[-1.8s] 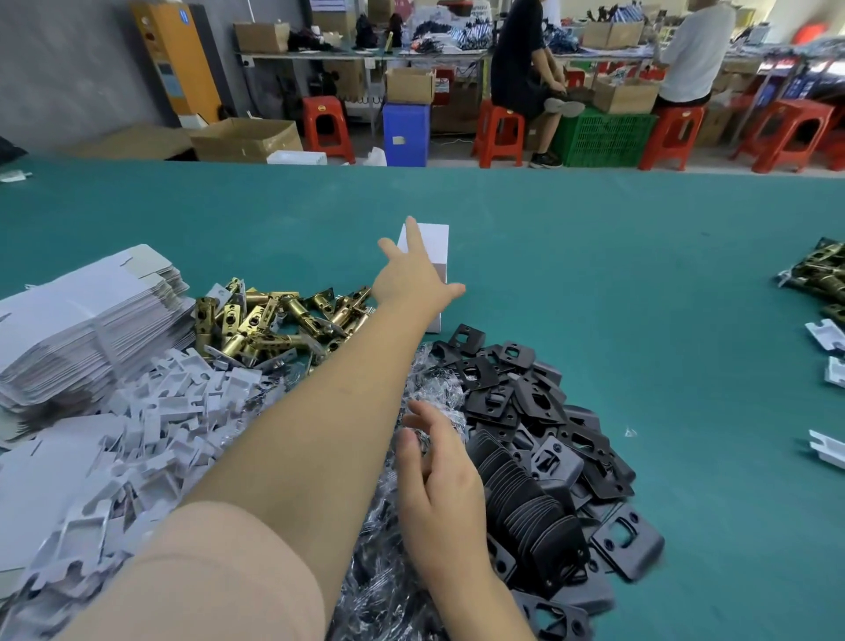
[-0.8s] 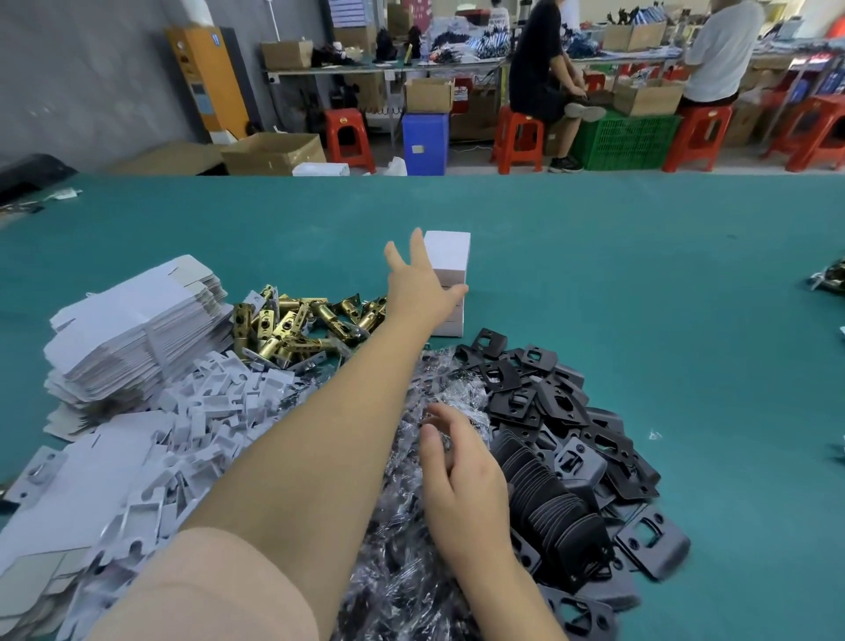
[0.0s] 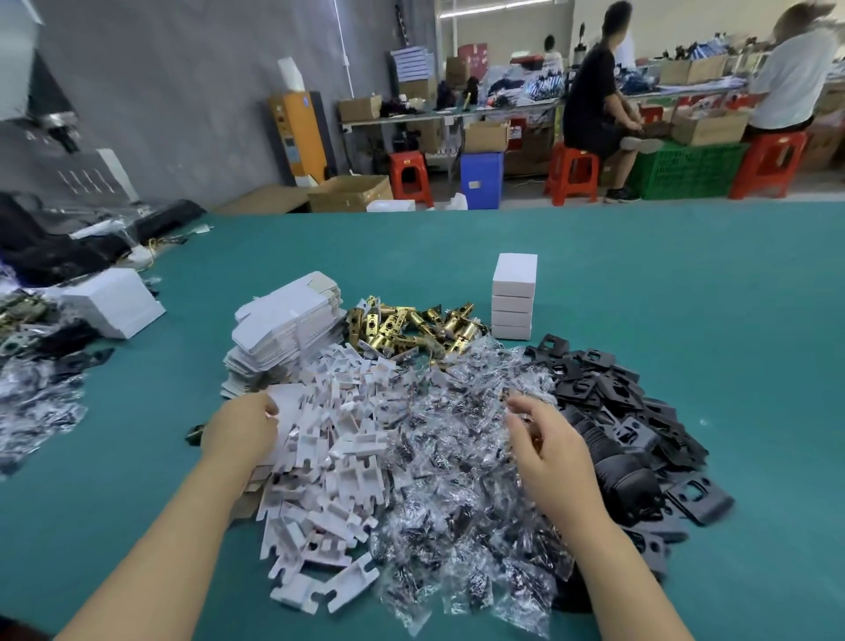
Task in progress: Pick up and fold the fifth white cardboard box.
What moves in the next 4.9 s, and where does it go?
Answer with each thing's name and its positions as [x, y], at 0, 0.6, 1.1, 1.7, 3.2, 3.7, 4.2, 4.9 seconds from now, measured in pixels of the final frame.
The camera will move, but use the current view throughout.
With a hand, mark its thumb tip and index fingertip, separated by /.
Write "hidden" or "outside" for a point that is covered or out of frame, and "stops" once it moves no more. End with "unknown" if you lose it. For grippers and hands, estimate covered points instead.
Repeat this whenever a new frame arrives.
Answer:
white folding cardboard box: [280, 420] [281, 425] [276, 436] [361, 327] [525, 430] [512, 438] [520, 428] [508, 428]
left hand: [264, 419]/[271, 412] [287, 419]/[276, 409] [266, 411]/[272, 408] [334, 327]/[344, 329] [520, 407]/[499, 383] [473, 365]/[488, 394] [512, 386]/[473, 347] [513, 400]/[506, 375]

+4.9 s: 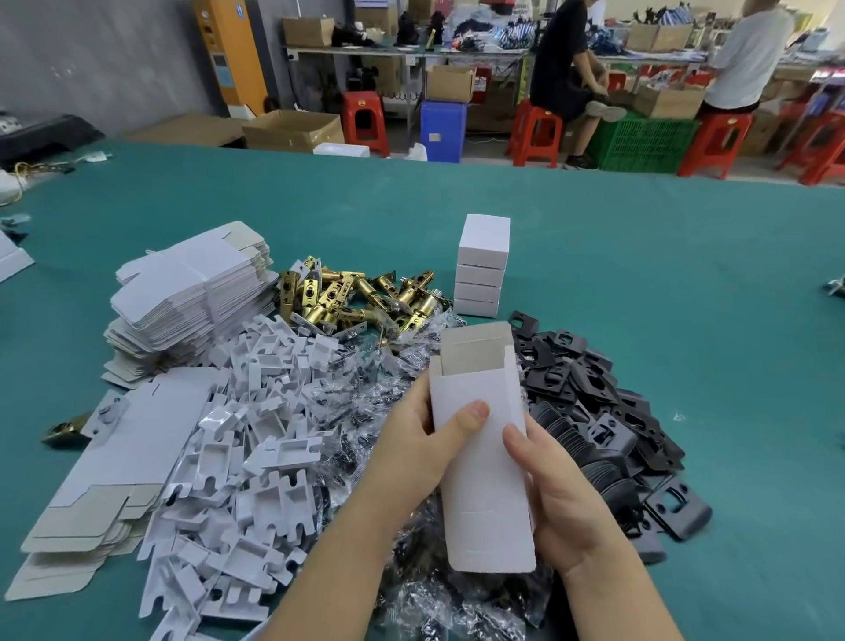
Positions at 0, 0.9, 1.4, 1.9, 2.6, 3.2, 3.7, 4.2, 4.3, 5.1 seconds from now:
white folding cardboard box: [482, 452] [462, 435] [466, 459] [457, 464] [462, 486] [463, 492] [463, 494] [466, 503] [459, 508] [474, 497]
left hand: [487, 407]/[476, 372] [447, 387]/[459, 376] [471, 411]/[449, 395] [445, 385]/[422, 352] [448, 398]/[452, 403] [446, 401]/[455, 403] [446, 399]/[446, 394] [445, 378]/[442, 418] [453, 392]/[438, 420] [449, 397]/[464, 380]
right hand: [488, 425]/[461, 399] [476, 423]/[515, 362] [489, 424]/[499, 363] [484, 426]/[482, 390] [497, 418]/[483, 400] [499, 417]/[486, 411] [495, 418]/[483, 404] [488, 426]/[481, 412] [483, 428]/[475, 416] [475, 437]/[460, 395]

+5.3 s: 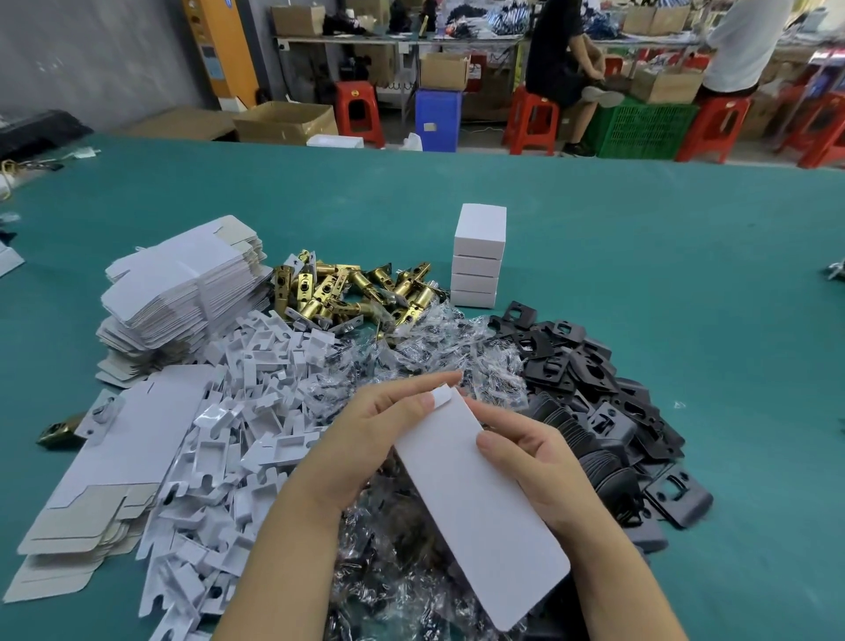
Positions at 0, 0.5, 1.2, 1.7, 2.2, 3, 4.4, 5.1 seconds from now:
white folding cardboard box: [478, 500] [480, 504] [489, 509] [496, 510] [497, 510] [489, 484] [505, 454] [500, 394]
left hand: [433, 391]/[459, 371] [426, 399]/[455, 376] [452, 441]/[469, 387] [428, 420]/[467, 383] [436, 415]/[470, 388] [460, 391]/[468, 364] [449, 422]/[480, 377] [468, 416]/[471, 402]
right hand: [472, 431]/[452, 395] [474, 440]/[448, 403] [476, 444]/[449, 409] [483, 444]/[451, 414] [482, 444]/[451, 417] [483, 424]/[463, 398] [514, 396]/[488, 377] [503, 407]/[496, 373]

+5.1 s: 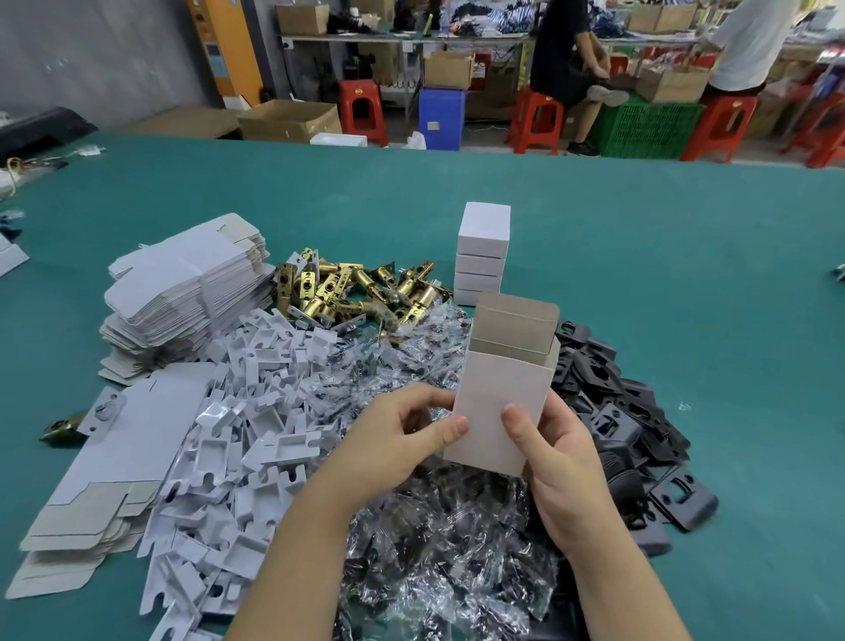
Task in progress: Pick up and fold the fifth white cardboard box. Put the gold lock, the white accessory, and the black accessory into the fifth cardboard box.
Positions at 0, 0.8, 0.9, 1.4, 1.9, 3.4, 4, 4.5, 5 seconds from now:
white folding cardboard box: [503, 394] [481, 397] [479, 397] [479, 396] [479, 395] [479, 399] [485, 396] [478, 396] [476, 396]
gold lock latch: hidden hidden hidden hidden [345, 287] [460, 330] hidden hidden hidden
left hand: [471, 417]/[474, 402] [405, 376]/[409, 357] [409, 355]/[411, 338] [324, 314]/[339, 292] [352, 276]/[346, 280] [453, 294]/[459, 296] [484, 335]/[477, 346] [377, 307]/[400, 295] [254, 361]/[246, 333]
right hand: [506, 408]/[500, 374] [489, 412]/[489, 380] [487, 411]/[488, 379] [484, 410]/[489, 380] [487, 408]/[489, 380] [492, 408]/[483, 371] [498, 402]/[492, 365] [490, 408]/[492, 373] [489, 409]/[490, 373]

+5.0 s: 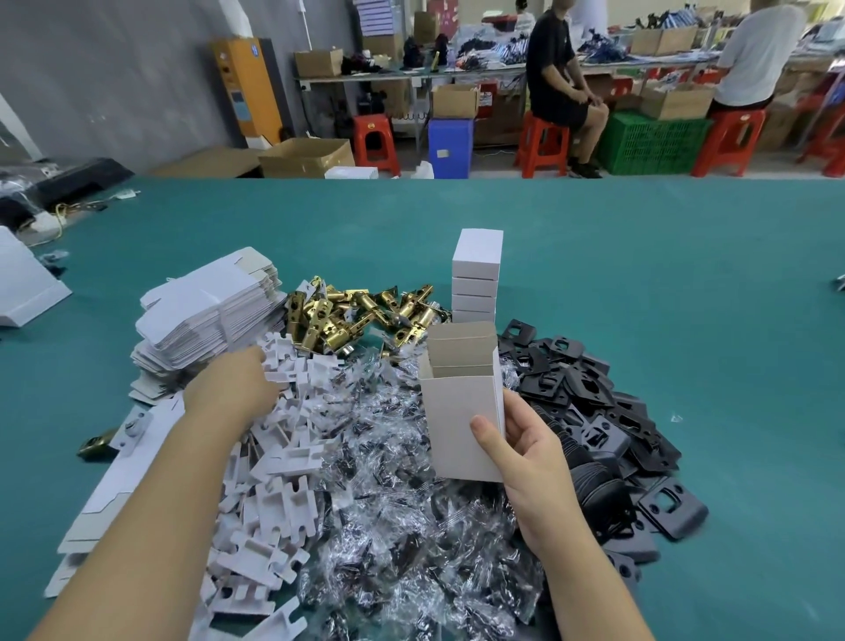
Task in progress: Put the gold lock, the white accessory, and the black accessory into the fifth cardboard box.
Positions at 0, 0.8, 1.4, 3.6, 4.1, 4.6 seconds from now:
white folding cardboard box: [463, 408] [462, 411] [461, 413] hidden hidden [448, 424]
white plastic accessory: [276, 377] [360, 324] [445, 344] hidden hidden hidden
left hand: [266, 381]/[259, 355] [367, 336]/[379, 317] [448, 342]/[447, 337] unknown

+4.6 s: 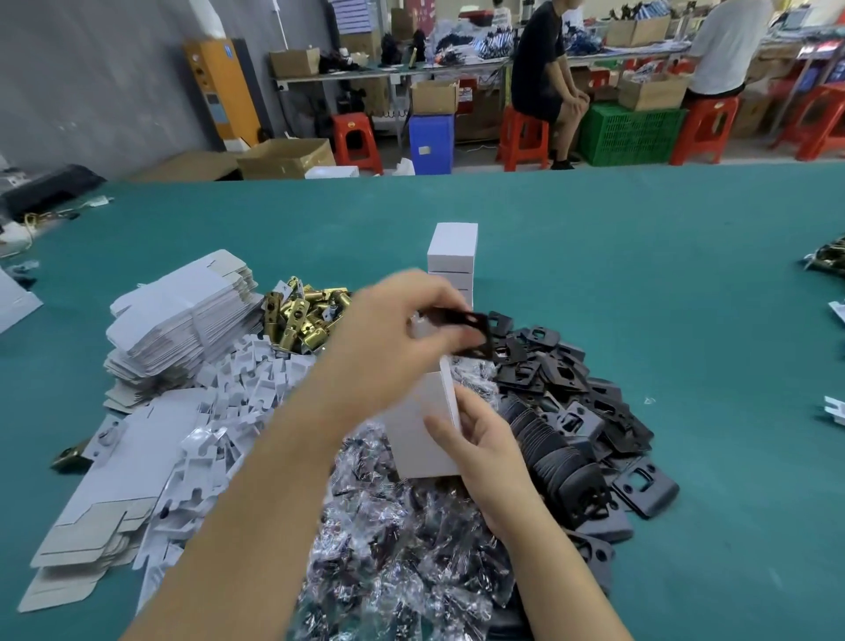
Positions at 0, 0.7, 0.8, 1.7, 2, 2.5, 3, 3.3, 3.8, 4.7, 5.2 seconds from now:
white folding cardboard box: [421, 416] [429, 406] [432, 404] [451, 390] [448, 391] [444, 393] [433, 398] [432, 402] stops
black plate accessory: [462, 332] [436, 360] [443, 362] hidden hidden hidden hidden hidden hidden hidden hidden
small clear bag of black screws: hidden hidden hidden hidden hidden [364, 440] [350, 335] [421, 328] [444, 351] [426, 352] [433, 350]
left hand: [478, 336]/[474, 328] [426, 353]/[432, 367] [431, 353]/[434, 371] [354, 389]/[355, 393] [371, 456]/[341, 455] [357, 446]/[368, 427] [338, 317]/[350, 323] [418, 294]/[429, 297] [446, 320]/[456, 325] [407, 320]/[433, 330] [417, 324]/[431, 329]
right hand: [423, 410]/[423, 381] [436, 405]/[434, 376] [439, 404]/[437, 374] [462, 395]/[464, 367] [457, 400]/[459, 369] [453, 400]/[456, 368] [440, 401]/[443, 373] stops

